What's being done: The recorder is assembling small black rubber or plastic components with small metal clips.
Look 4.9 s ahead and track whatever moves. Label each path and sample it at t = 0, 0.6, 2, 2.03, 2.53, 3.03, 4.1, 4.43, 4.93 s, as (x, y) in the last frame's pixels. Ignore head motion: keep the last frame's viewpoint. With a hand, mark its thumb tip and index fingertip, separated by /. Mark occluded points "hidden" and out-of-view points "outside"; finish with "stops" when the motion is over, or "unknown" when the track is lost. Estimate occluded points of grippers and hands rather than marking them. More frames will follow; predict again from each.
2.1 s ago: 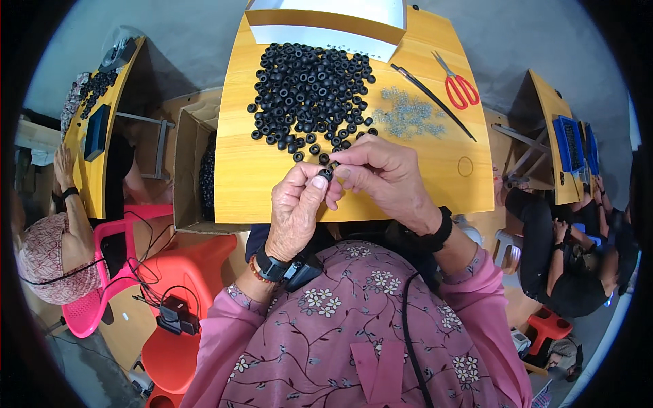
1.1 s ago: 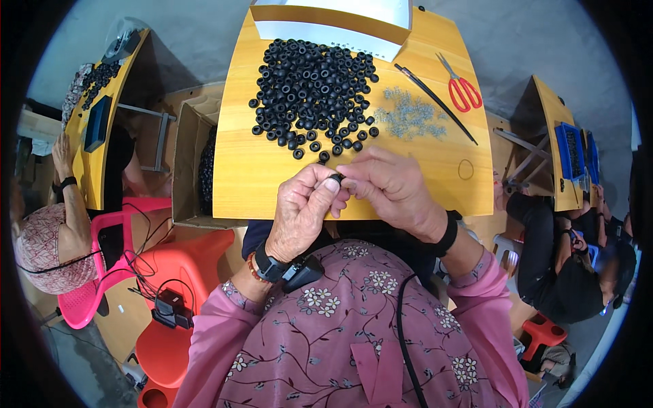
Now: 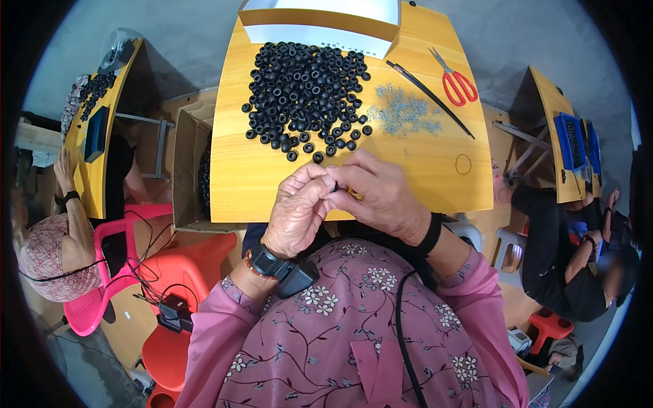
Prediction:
left hand: (325, 178)/(330, 178) (324, 176)/(331, 179) (336, 174)/(341, 178) (336, 174)/(342, 178) (336, 178)/(338, 185) (342, 182)/(344, 184) (335, 182)/(338, 171) (332, 178)/(333, 168) (332, 179)/(333, 171)
right hand: (333, 197)/(333, 174) (336, 194)/(341, 171) (339, 198)/(346, 173) (338, 198)/(346, 174) (341, 200)/(353, 187) (343, 200)/(342, 172) (352, 177)/(340, 162) (348, 174)/(342, 165) (350, 175)/(344, 171)

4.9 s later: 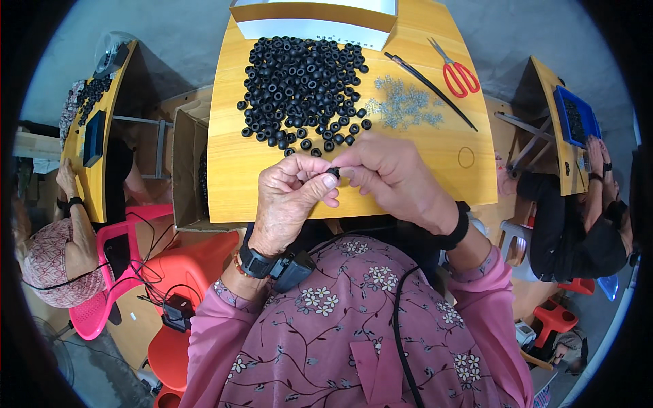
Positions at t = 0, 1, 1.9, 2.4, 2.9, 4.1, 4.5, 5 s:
black round plastic shell: (334, 172) (329, 171) (340, 177) (354, 182) (354, 181) (335, 180) (328, 185) (325, 181)
left hand: (330, 176)/(331, 168) (324, 168)/(324, 166) (334, 175)/(337, 181) (348, 179)/(350, 184) (348, 177)/(351, 183) (327, 179)/(334, 186) (326, 185)/(330, 191) (321, 185)/(325, 190)
right hand: (348, 171)/(342, 168) (334, 194)/(339, 173) (340, 194)/(359, 181) (350, 195)/(368, 188) (352, 197)/(367, 185) (336, 197)/(347, 179) (335, 200)/(341, 185) (333, 199)/(342, 189)

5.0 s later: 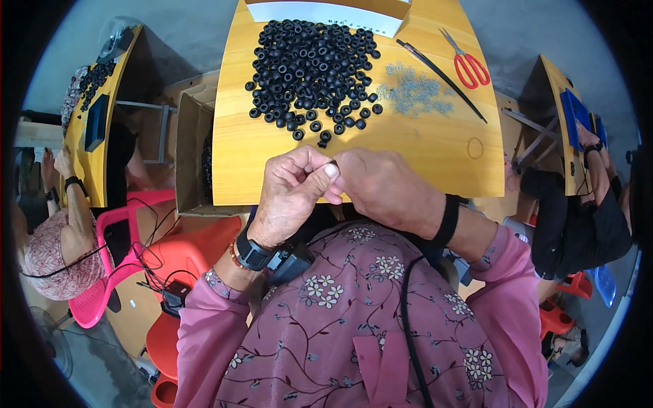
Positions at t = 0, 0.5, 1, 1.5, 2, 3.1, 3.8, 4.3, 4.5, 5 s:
black round plastic shell: (334, 164) (315, 162) (184, 160) hidden hidden hidden hidden hidden hidden hidden
black round plastic shell: (360, 123) (360, 123) (358, 125) (351, 148) (363, 167) (350, 162) stops
small metal spring clip: hidden hidden hidden hidden hidden hidden (365, 156) (357, 158) (354, 160) (349, 157)
left hand: (330, 168)/(334, 174) (302, 159)/(317, 167) (174, 169)/(189, 159) (276, 164)/(276, 152) (360, 176)/(361, 162) (352, 167)/(353, 157) (352, 169)/(352, 155) stops
right hand: (342, 183)/(351, 173) (355, 186)/(356, 177) (368, 133)/(367, 121) (358, 158)/(354, 147) (373, 172)/(364, 165) (405, 145)/(406, 141) (375, 161)/(365, 154) (367, 160)/(359, 153) (362, 161)/(355, 154) (359, 160)/(353, 151)

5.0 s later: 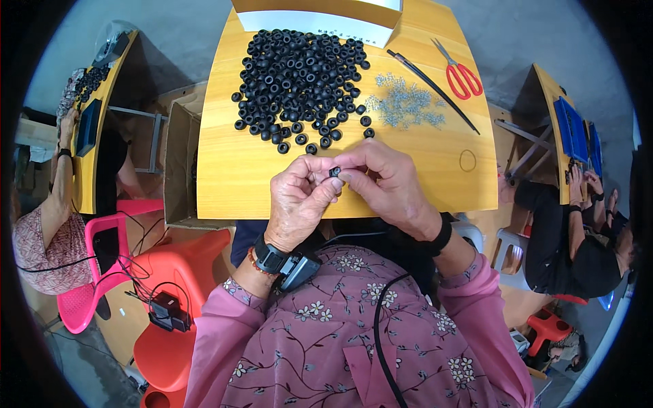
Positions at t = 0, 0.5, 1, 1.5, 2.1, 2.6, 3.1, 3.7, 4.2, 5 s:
black round plastic shell: (335, 172) (326, 177) (262, 164) (269, 162) (324, 180) (338, 186) (336, 189) (337, 194) (342, 198) (343, 196)
small black plastic insert: hidden hidden hidden (298, 174) (340, 176) (349, 181) (341, 186) (340, 192) hidden hidden
small metal spring clip: (336, 171) (327, 176) (262, 163) (269, 161) (325, 180) (339, 185) hidden hidden hidden hidden
left hand: (339, 180)/(335, 166) (329, 183)/(326, 170) (267, 167)/(262, 158) (276, 167)/(269, 155) (329, 190)/(321, 171) (343, 195)/(334, 180) (342, 196)/(333, 185) (344, 199)/(335, 191) (337, 199)/(340, 188) (336, 199)/(339, 190)
right hand: (346, 174)/(340, 164) (355, 167)/(349, 161) (320, 165)/(312, 156) (318, 170)/(310, 164) (349, 180)/(339, 169) (357, 183)/(351, 174) (350, 187)/(346, 179) (350, 193)/(345, 186) (352, 195)/(349, 189) (345, 218)/(341, 189)

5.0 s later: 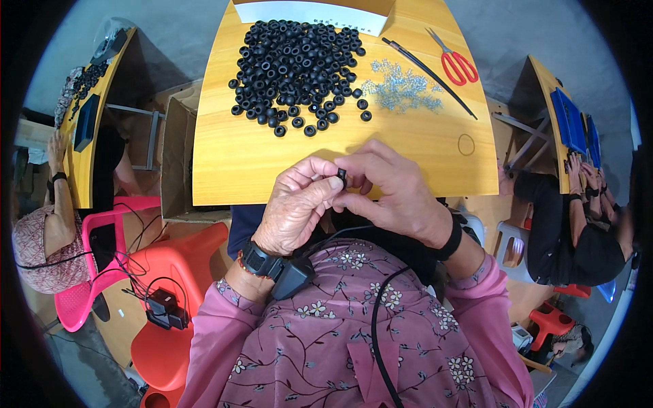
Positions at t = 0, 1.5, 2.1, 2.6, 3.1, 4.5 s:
black round plastic shell: (341, 176) (343, 178) (341, 181) (340, 176) (338, 175) (258, 139)
black round plastic shell: (365, 116) (365, 116) (365, 116) (365, 116) (365, 116) (354, 164)
left hand: (333, 180)/(336, 171) (336, 179)/(341, 182) (337, 180)/(342, 185) (334, 172)/(344, 178) (333, 174)/(342, 178) (252, 145)/(262, 143)
right hand: (343, 199)/(338, 168) (342, 195)/(353, 182) (344, 195)/(358, 185) (343, 190)/(353, 178) (341, 194)/(356, 182) (359, 168)/(353, 159)

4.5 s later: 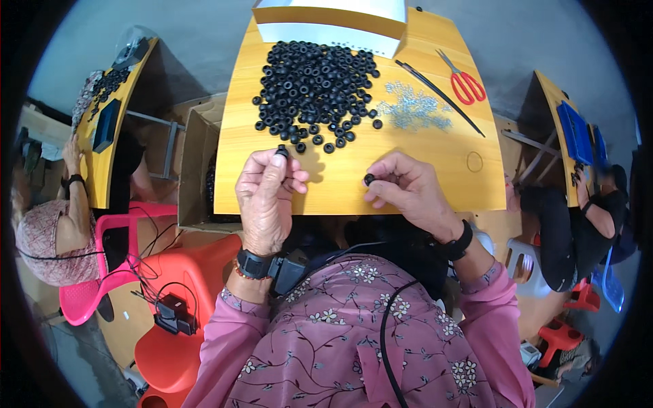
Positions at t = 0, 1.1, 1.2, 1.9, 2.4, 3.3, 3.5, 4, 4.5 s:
black round plastic shell: (369, 180) (373, 173) (373, 175) (354, 173) (354, 172) (357, 176) stops
left hand: (276, 158)/(284, 157) (342, 178)/(343, 165) (352, 181)/(351, 167) (347, 177)/(350, 161) (351, 176)/(352, 169) (359, 182)/(356, 172) (359, 181)/(356, 172) (357, 180)/(355, 171) (360, 184)/(360, 175)
right hand: (373, 183)/(369, 175) (377, 181)/(372, 169) (377, 182)/(372, 169) (385, 173)/(379, 165) (418, 137)/(417, 138) (372, 178)/(369, 172) (368, 179)/(365, 172) (373, 180)/(360, 174) (369, 149)/(363, 144)

